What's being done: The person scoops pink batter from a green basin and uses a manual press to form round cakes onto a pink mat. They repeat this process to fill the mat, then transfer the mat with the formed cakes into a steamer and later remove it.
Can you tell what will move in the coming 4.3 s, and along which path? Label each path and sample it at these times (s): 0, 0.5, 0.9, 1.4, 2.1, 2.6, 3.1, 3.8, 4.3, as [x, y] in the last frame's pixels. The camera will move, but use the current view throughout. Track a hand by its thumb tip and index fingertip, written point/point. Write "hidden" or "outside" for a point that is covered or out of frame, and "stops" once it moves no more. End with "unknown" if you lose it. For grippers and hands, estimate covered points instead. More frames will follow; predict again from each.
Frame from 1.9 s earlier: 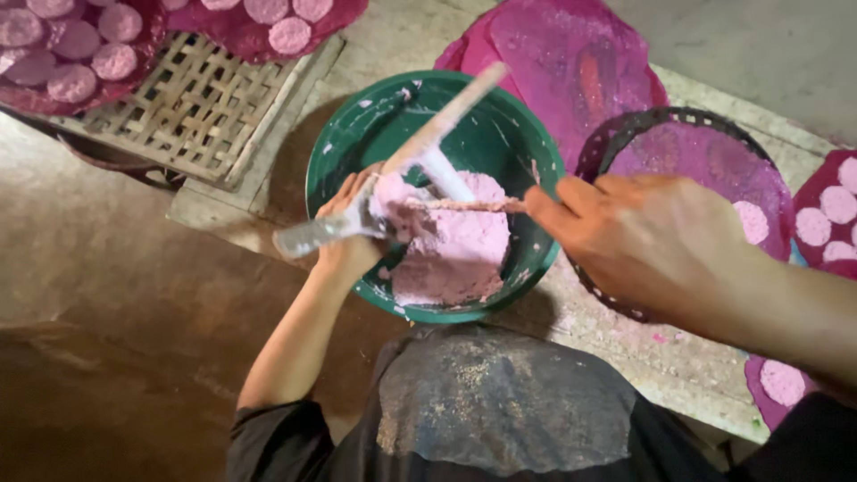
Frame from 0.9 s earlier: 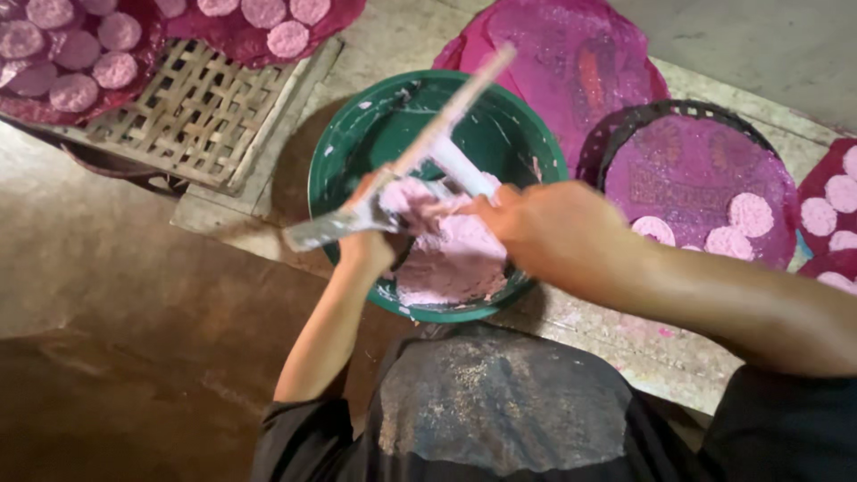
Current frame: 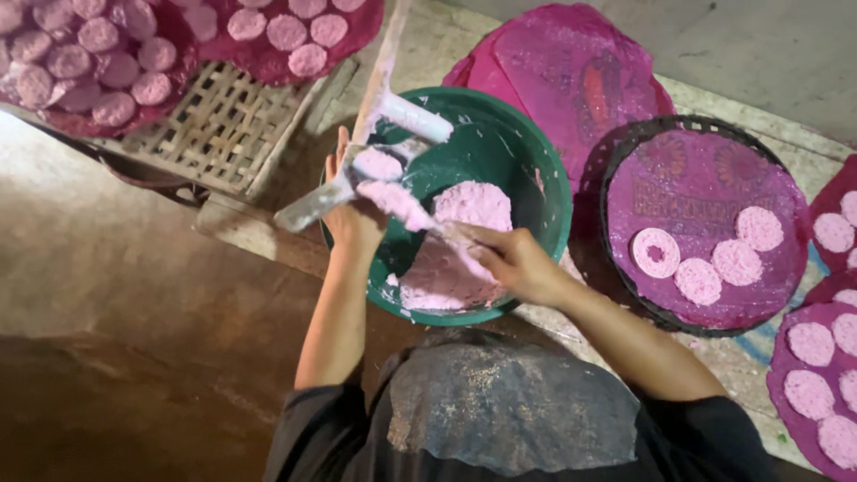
manual batter press with brass barrel: [368, 161] [330, 139] [471, 212] [566, 321] [636, 272] [636, 271] [628, 261] [635, 254] [707, 316]
wooden spatula: [435, 230] [429, 243] [444, 245] [493, 252] stops
white ring mold: [655, 252] [655, 252] [655, 252] [655, 252] [655, 252] [655, 252] [655, 252] [655, 252] [597, 256]
left hand: [394, 174]/[361, 134] [360, 154]/[312, 124] [461, 269]/[476, 248] [549, 343]/[552, 306] [632, 314]/[639, 269] [538, 169]/[578, 173] [540, 162]/[572, 164] [495, 283]/[510, 247] [518, 299]/[525, 223]
right hand: [477, 248]/[462, 222] [476, 262]/[453, 235] [576, 169]/[548, 106] [637, 338]/[654, 306] [732, 331]/[649, 275] [704, 300]/[659, 344] [684, 289]/[657, 340] [677, 293]/[630, 311] [739, 387]/[671, 345]

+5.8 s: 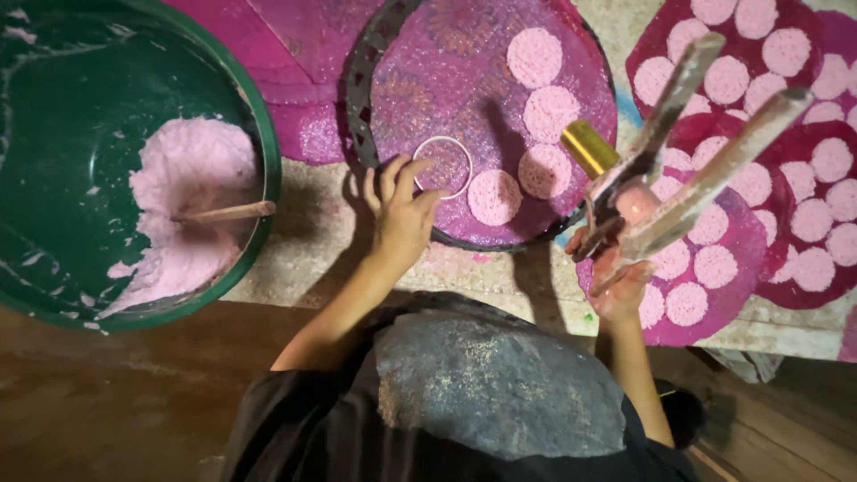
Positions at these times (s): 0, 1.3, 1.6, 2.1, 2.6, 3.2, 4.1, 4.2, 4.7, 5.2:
manual batter press with brass barrel: [636, 204] [513, 149] [486, 142] [502, 133] [471, 145] [630, 204] [484, 273] [466, 290] [331, 177] [249, 174]
wooden spatula: [228, 213] [228, 213] [228, 213] [228, 213] [228, 213] [228, 213] [228, 213] [228, 213] [228, 213] [342, 149]
white ring mold: [442, 167] [460, 178] [460, 178] [460, 178] [460, 178] [441, 170] [422, 99] stops
left hand: [434, 208]/[443, 199] [379, 61]/[406, 77] [346, 31]/[386, 55] [371, 31]/[406, 51] [337, 37]/[407, 33] [442, 207]/[423, 112] [468, 289]/[504, 241] [448, 266]/[463, 242] [283, 210]/[318, 201] [283, 174]/[253, 150]
right hand: [655, 275]/[596, 217] [563, 165]/[578, 211] [538, 161]/[539, 189] [555, 149]/[570, 197] [528, 166]/[511, 166] [654, 253]/[601, 213] [553, 275]/[534, 218] [533, 290]/[526, 249] [433, 70]/[418, 70] [413, 147]/[398, 131]

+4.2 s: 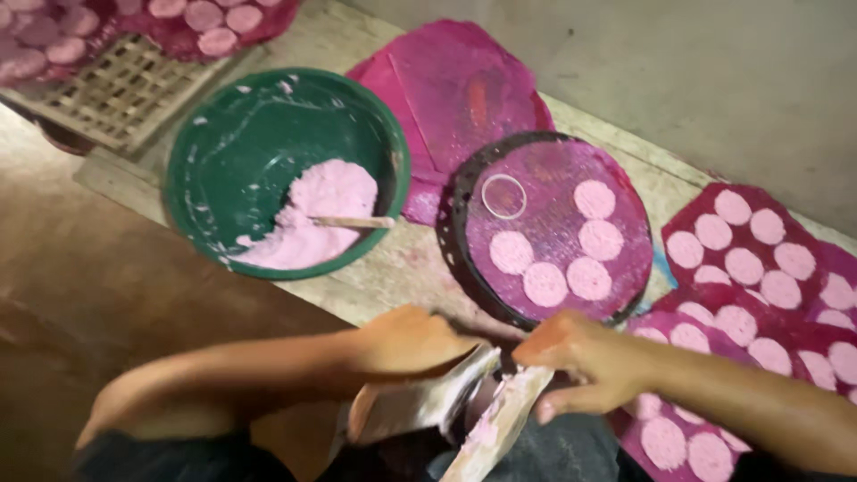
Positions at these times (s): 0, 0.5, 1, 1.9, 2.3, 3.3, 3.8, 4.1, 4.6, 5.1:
manual batter press with brass barrel: [471, 404] [384, 259] [318, 235] [309, 216] [362, 210] [340, 221] [343, 215] [338, 211] [320, 191] [337, 175]
wooden spatula: [351, 222] [351, 222] [412, 239] [412, 275] [391, 184] [333, 177] [344, 194] [354, 195] [326, 151] [382, 188]
left hand: [460, 374]/[480, 358] [329, 274]/[361, 279] [345, 244]/[331, 219] [346, 228]/[319, 190] [388, 219]/[366, 169] [355, 222]/[340, 167] [367, 214]/[363, 181] [371, 235]/[353, 164] [332, 182]/[310, 164] [351, 182]/[328, 146]
right hand: [542, 421]/[541, 382] [499, 202]/[488, 198] [457, 263]/[449, 247] [486, 307]/[461, 283] [455, 208]/[451, 201] [501, 227]/[482, 213] [462, 224]/[461, 218] [456, 220]/[453, 218] [414, 212]/[391, 168] [417, 209]/[402, 192]

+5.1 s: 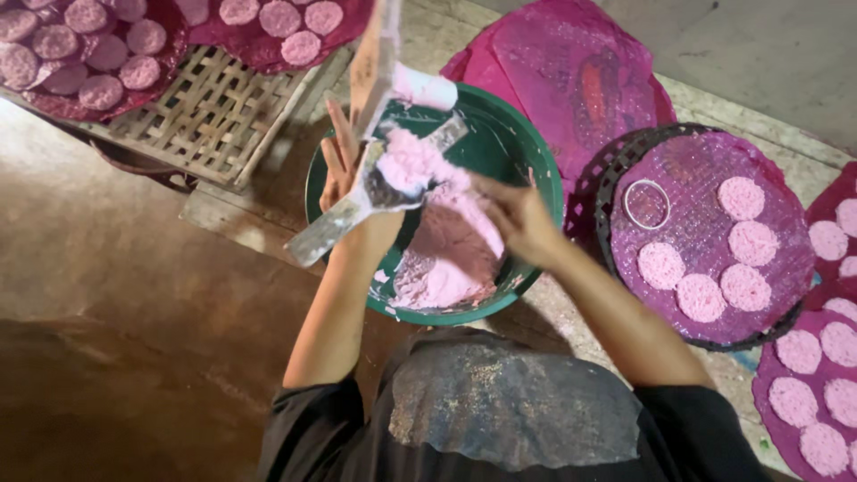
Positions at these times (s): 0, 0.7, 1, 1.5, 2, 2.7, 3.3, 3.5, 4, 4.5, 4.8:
manual batter press with brass barrel: [388, 167] [477, 223] [532, 286] [581, 328] [707, 324] [709, 325] [685, 330] [596, 338] [630, 298] [583, 287] [604, 274]
wooden spatula: [455, 185] [461, 218] [466, 248] stops
round black tray lined with pink mat: [707, 234] [707, 234] [707, 234] [707, 234] [616, 233] [683, 223] stops
left hand: [402, 174]/[377, 138] [471, 275]/[490, 255] [494, 309]/[511, 280] [549, 343]/[571, 305] [538, 174]/[529, 161] [505, 279]/[483, 208] [539, 307]/[530, 216] [525, 187]/[598, 181] [538, 204]/[555, 185] [486, 189]/[505, 188] [507, 172]/[537, 179]
right hand: [477, 198]/[461, 182] [588, 191]/[566, 112] [649, 306]/[658, 246] [639, 390]/[654, 277] [659, 407]/[638, 342] [673, 421]/[645, 354] [714, 435]/[643, 370] [689, 391]/[587, 389] [709, 320]/[656, 357] [644, 307]/[606, 357] [663, 308]/[640, 344]

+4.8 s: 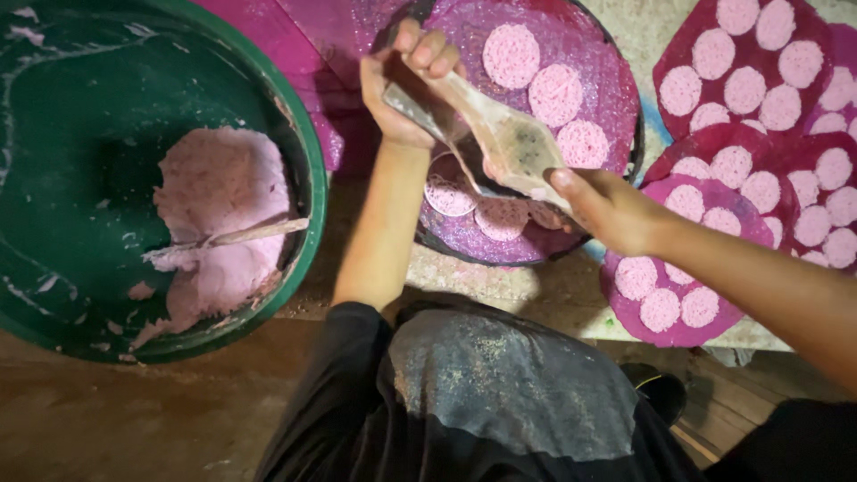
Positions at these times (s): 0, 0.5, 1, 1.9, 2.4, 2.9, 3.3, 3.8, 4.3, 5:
manual batter press with brass barrel: [498, 154] [488, 164] [494, 134] [601, 161] [633, 198] [632, 219] [523, 190] [494, 142] [503, 123] [511, 116]
white ring mold: [451, 185] [451, 185] [451, 185] [431, 171] [429, 159] [472, 140] [496, 154] stops
left hand: [366, 56]/[403, 58] [370, 61]/[397, 65] [368, 20]/[400, 25] [417, 203]/[403, 128] [424, 193]/[401, 101] [457, 171]/[464, 85] [428, 41]/[506, 43] [382, 35]/[408, 63] [400, 7]/[423, 38] outside/[440, 30]
right hand: [558, 175]/[547, 210] [546, 180]/[538, 226] [544, 157]/[543, 198] [615, 224]/[570, 196] [643, 256]/[605, 213] [632, 283]/[591, 242] [571, 206]/[541, 249] [538, 156]/[541, 207] [547, 144]/[550, 163] [560, 136]/[561, 168]

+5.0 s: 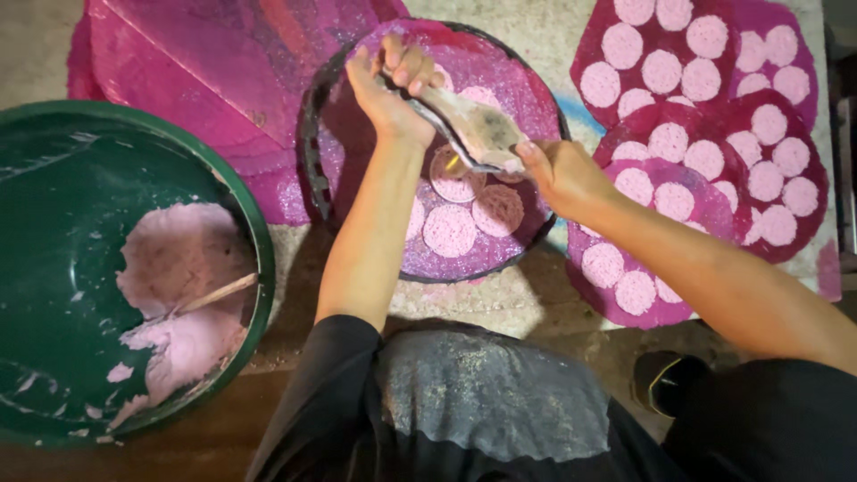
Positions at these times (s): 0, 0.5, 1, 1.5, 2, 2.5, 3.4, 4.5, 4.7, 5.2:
manual batter press with brass barrel: [475, 134] [486, 120] [549, 122] [585, 176] [577, 186] [578, 190] [580, 195] [266, 256] [306, 217] [325, 212]
white ring mold: [458, 174] [458, 174] [458, 174] [446, 168] [441, 169] [441, 169] [378, 125] [418, 120] stops
left hand: [367, 47]/[392, 70] [399, 80]/[439, 94] [412, 155]/[432, 125] [411, 148]/[411, 145] [403, 155]/[413, 145] [396, 179]/[414, 148] [403, 165]/[359, 61] [221, 315]/[254, 282] [291, 271]/[316, 246] [341, 257]/[332, 224]
right hand: [525, 143]/[536, 172] [532, 133]/[537, 167] [582, 160]/[548, 180] [602, 217]/[557, 222] [596, 230]/[551, 234] [594, 235]/[548, 240] [582, 235]/[538, 235] [452, 226]/[456, 193] [386, 107]/[383, 108] [409, 178]/[370, 209]

